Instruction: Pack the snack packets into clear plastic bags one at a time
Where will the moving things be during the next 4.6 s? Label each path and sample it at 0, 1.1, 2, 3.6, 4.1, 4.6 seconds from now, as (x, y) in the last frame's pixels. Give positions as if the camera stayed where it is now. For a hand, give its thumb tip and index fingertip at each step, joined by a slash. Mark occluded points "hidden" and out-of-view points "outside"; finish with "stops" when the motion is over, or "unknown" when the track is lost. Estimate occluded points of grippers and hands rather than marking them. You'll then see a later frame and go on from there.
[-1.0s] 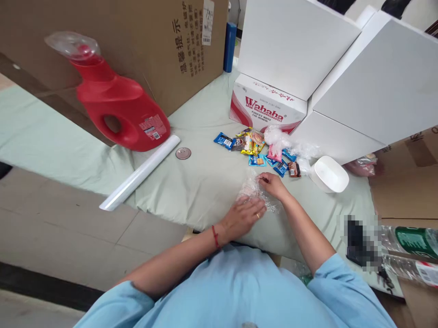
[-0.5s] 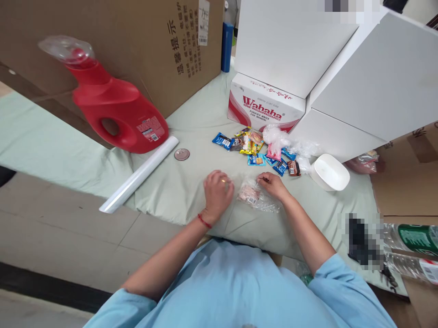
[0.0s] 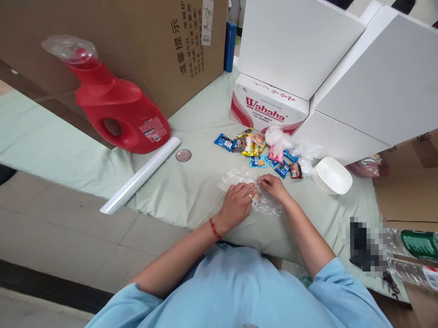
pale snack packet in clear plastic: (255, 195) (247, 196) (254, 198) (324, 172) (323, 172) (321, 170)
clear plastic bag: (300, 149) (300, 149) (300, 149) (300, 149) (299, 152) (306, 183)
left hand: (249, 199)/(257, 194) (231, 188)/(232, 185) (247, 211)/(257, 198) (214, 208)/(218, 203) (213, 208)/(218, 203) (219, 203)/(221, 202)
right hand: (259, 181)/(256, 182) (254, 208)/(239, 200) (271, 199)/(271, 202) (328, 158)/(332, 158) (303, 156)/(301, 149) (310, 183)/(309, 181)

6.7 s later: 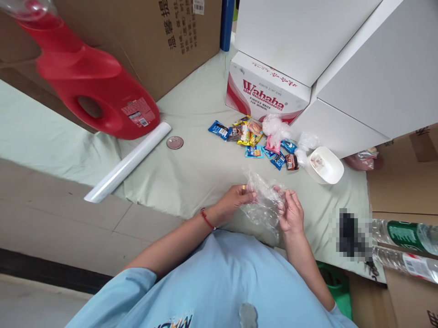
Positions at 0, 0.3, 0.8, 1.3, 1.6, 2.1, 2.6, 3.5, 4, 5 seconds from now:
clear plastic bag: (264, 202) (255, 189) (245, 194) (257, 196) (253, 196) (249, 200) (247, 199) (239, 198) stops
pink snack packet: (272, 144) (272, 144) (272, 144) (272, 144) (272, 144) (272, 144) (272, 144) (287, 156) (243, 196) (247, 190)
left hand: (260, 195)/(255, 196) (239, 194)/(230, 194) (211, 190)/(207, 189) (238, 195)/(241, 181) (236, 192)/(237, 176) (234, 195)/(237, 179) (226, 196)/(229, 179) (225, 195)/(225, 175) (225, 195)/(226, 177) (219, 196)/(225, 181)
right hand: (286, 190)/(286, 195) (290, 191)/(290, 195) (284, 188)/(285, 192) (297, 191)/(296, 192) (278, 204)/(283, 196) (273, 193)/(271, 185) (279, 183)/(278, 175) (292, 165)/(296, 168) (258, 202)/(258, 207) (250, 203)/(248, 188)

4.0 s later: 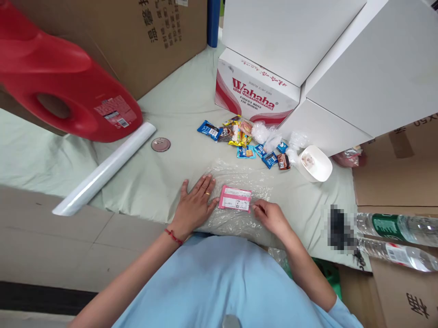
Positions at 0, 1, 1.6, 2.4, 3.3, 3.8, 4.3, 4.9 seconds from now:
small yellow candy packet: (231, 120) (231, 120) (231, 121) (232, 186) (233, 191) (227, 192) (228, 192) (235, 194)
left hand: (217, 198)/(218, 180) (210, 199)/(217, 184) (210, 198)/(216, 185) (209, 198)/(215, 184) (210, 199)/(216, 184) (209, 199)/(214, 182) (206, 199)/(211, 183) (184, 222)/(207, 208)
right hand: (252, 204)/(252, 209) (244, 205)/(241, 189) (236, 120)/(237, 122) (227, 188)/(227, 181) (236, 204)/(235, 185) (229, 207)/(228, 189) (230, 208)/(229, 189) (254, 238)/(252, 229)

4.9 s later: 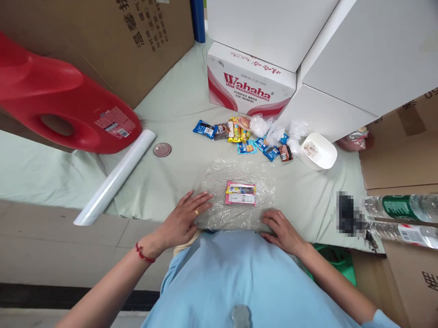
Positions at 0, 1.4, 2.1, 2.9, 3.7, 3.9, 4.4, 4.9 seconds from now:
clear plastic bag: (238, 194) (239, 182) (237, 190) (245, 191) (247, 193) (247, 193) (239, 188) (234, 189)
pink snack packet: (241, 193) (243, 193) (237, 191) (241, 191) (244, 192) (245, 194) (239, 188) (233, 189)
left hand: (194, 220)/(214, 205) (240, 199)/(249, 189) (214, 190)/(219, 186) (237, 181)/(217, 166) (248, 206)/(248, 194) (243, 209)/(248, 195) (242, 212)/(248, 198) (219, 217)/(225, 219)
right hand: (263, 231)/(260, 222) (247, 174)/(247, 166) (244, 201)/(230, 195) (242, 203)/(231, 198) (252, 209)/(245, 210) (264, 200)/(265, 192) (245, 186)/(246, 190) (224, 199)/(233, 187)

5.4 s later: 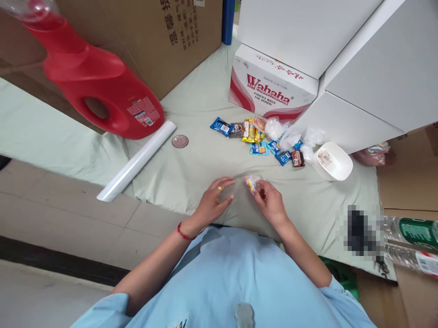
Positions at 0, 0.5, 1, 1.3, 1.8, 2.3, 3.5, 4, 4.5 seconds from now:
clear plastic bag: (254, 185) (266, 200) (357, 167) (338, 166) (330, 166) (335, 169) stops
pink snack packet: (254, 185) (266, 200) (357, 167) (338, 166) (330, 167) (335, 169) stops
clear plastic bag: (289, 138) (289, 138) (289, 138) (289, 138) (289, 138) (290, 137) (263, 200) (254, 191) (257, 198)
left hand: (233, 196)/(236, 183) (268, 209)/(265, 202) (227, 198)/(229, 192) (227, 200)/(232, 195) (225, 200)/(231, 197) (225, 201)/(231, 198) (251, 193)/(252, 200) (253, 198)/(246, 198) (226, 184)/(224, 185)
right hand: (256, 193)/(254, 185) (267, 205)/(263, 196) (355, 165)/(359, 162) (334, 162)/(335, 160) (336, 157)/(333, 156) (299, 143)/(296, 141) (274, 189)/(276, 194) (253, 198)/(255, 199) (274, 198)/(272, 197)

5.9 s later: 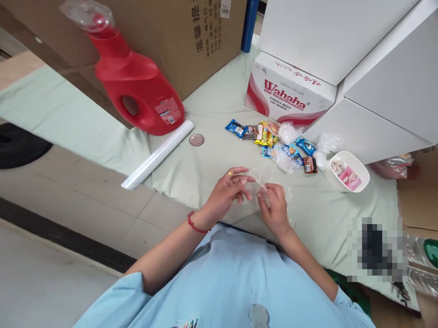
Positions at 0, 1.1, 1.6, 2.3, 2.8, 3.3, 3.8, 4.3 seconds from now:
clear plastic bag: (267, 193) (252, 198) (248, 199) (251, 208) (259, 195) (259, 193) (263, 186) (259, 193)
left hand: (247, 180)/(245, 173) (237, 185)/(232, 176) (223, 185)/(218, 164) (221, 211)/(219, 217) (234, 200)/(224, 207) (229, 198)/(234, 189) (236, 176)/(233, 189) (232, 193)/(225, 194)
right hand: (257, 194)/(256, 192) (279, 200)/(283, 191) (273, 189)/(271, 190) (276, 198)/(275, 204) (289, 191)/(287, 196) (288, 190)/(287, 188) (267, 203)/(257, 205) (281, 228)/(272, 229)

